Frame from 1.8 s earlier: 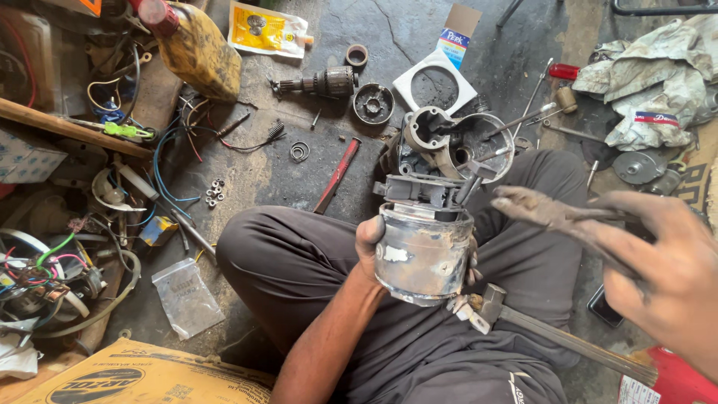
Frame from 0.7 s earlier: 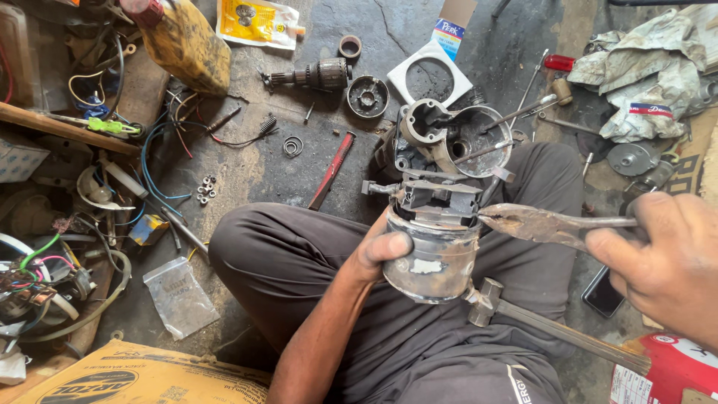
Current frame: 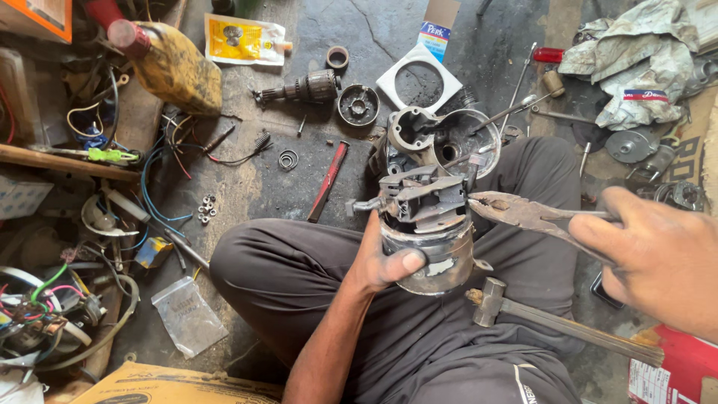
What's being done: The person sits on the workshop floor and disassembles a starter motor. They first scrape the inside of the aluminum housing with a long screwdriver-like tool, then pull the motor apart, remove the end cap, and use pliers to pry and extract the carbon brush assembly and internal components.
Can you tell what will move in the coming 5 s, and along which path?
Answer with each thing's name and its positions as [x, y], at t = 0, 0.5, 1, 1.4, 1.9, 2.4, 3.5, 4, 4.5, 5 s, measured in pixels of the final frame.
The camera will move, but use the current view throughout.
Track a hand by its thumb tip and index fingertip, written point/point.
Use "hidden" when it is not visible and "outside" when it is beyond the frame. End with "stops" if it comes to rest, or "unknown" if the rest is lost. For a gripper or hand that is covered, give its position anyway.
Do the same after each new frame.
cylindrical starter motor body with brush assembly: [426, 232] [413, 231] [411, 243] [421, 239] [427, 240] [372, 243] [393, 188] [381, 189] [404, 199] [409, 205]
metal pliers: [544, 218] [561, 216] [534, 230] [539, 231] [552, 268] [556, 215] [533, 218] [500, 212] [468, 182] [498, 143]
left hand: [417, 261]/[421, 183] [390, 262]/[412, 189] [378, 265]/[416, 191] [408, 280]/[418, 192] [432, 292]/[404, 190] [325, 271]/[354, 221] [426, 216]/[340, 146] [419, 211]/[332, 144] [435, 227]/[358, 150] [444, 242]/[368, 156]
right hand: [607, 263]/[579, 232] [638, 272]/[595, 218] [617, 251]/[568, 218] [611, 268]/[574, 230] [622, 315]/[576, 268] [592, 291]/[552, 253] [606, 258]/[567, 223] [571, 250]/[531, 209] [450, 232]/[463, 194] [474, 200]/[483, 176]

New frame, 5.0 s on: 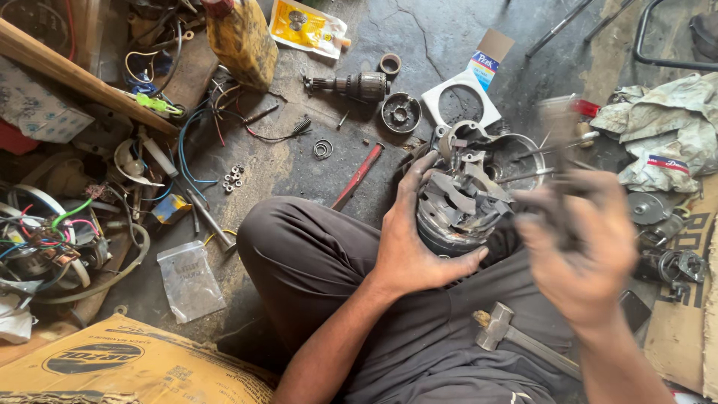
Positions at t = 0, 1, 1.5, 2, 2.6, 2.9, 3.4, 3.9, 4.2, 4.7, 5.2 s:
cylindrical starter motor body with brush assembly: [457, 211] [451, 214] [445, 204] [431, 188] [429, 186] [414, 192] [423, 182] [428, 186] [432, 189] [438, 191] [430, 185]
metal pliers: [561, 168] [546, 255] [540, 251] [505, 246] [516, 227] [525, 232] [520, 235] [518, 226] [525, 220] [517, 227] [501, 240]
left hand: [483, 253]/[428, 156] [474, 263]/[423, 155] [474, 238]/[411, 151] [451, 215]/[396, 152] [456, 210]/[386, 146] [405, 172]/[404, 147] [457, 205]/[352, 137] [461, 218]/[369, 130] [462, 221]/[381, 131] [460, 223]/[392, 139] [456, 213]/[391, 143]
right hand: [524, 218]/[538, 197] [616, 291]/[577, 251] [587, 300]/[568, 260] [530, 306]/[514, 254] [520, 279]/[511, 241] [532, 289]/[519, 249] [532, 294]/[526, 242] [547, 275]/[532, 234] [577, 264]/[547, 229] [564, 263]/[552, 254] [539, 291]/[529, 255]

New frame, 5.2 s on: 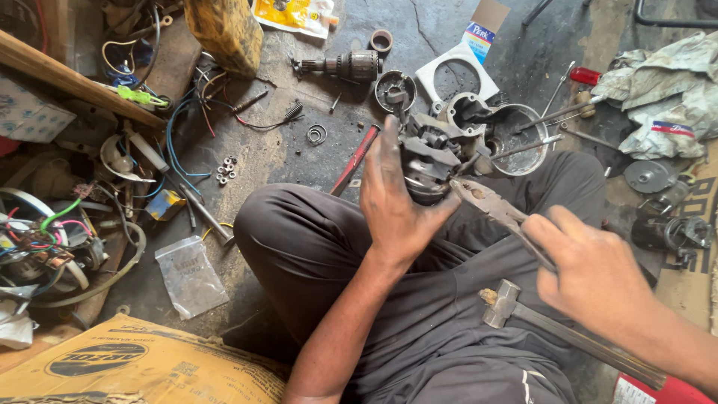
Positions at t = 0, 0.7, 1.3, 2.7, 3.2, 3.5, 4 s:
cylindrical starter motor body with brush assembly: [430, 163] [423, 160] [452, 176] [456, 179] [470, 188] [468, 188] [458, 184]
metal pliers: [505, 215] [511, 238] [516, 267] [521, 269] [519, 272] [514, 266] [529, 236]
left hand: [458, 190]/[386, 120] [453, 190]/[363, 115] [465, 221]/[418, 131] [466, 220]/[422, 134] [467, 235]/[451, 141] [466, 228]/[459, 142] [478, 223]/[437, 121]
right hand: [546, 265]/[534, 229] [548, 298]/[510, 261] [543, 322]/[519, 288] [562, 343]/[508, 306] [529, 334]/[512, 307] [533, 320]/[513, 300] [555, 274]/[570, 251]

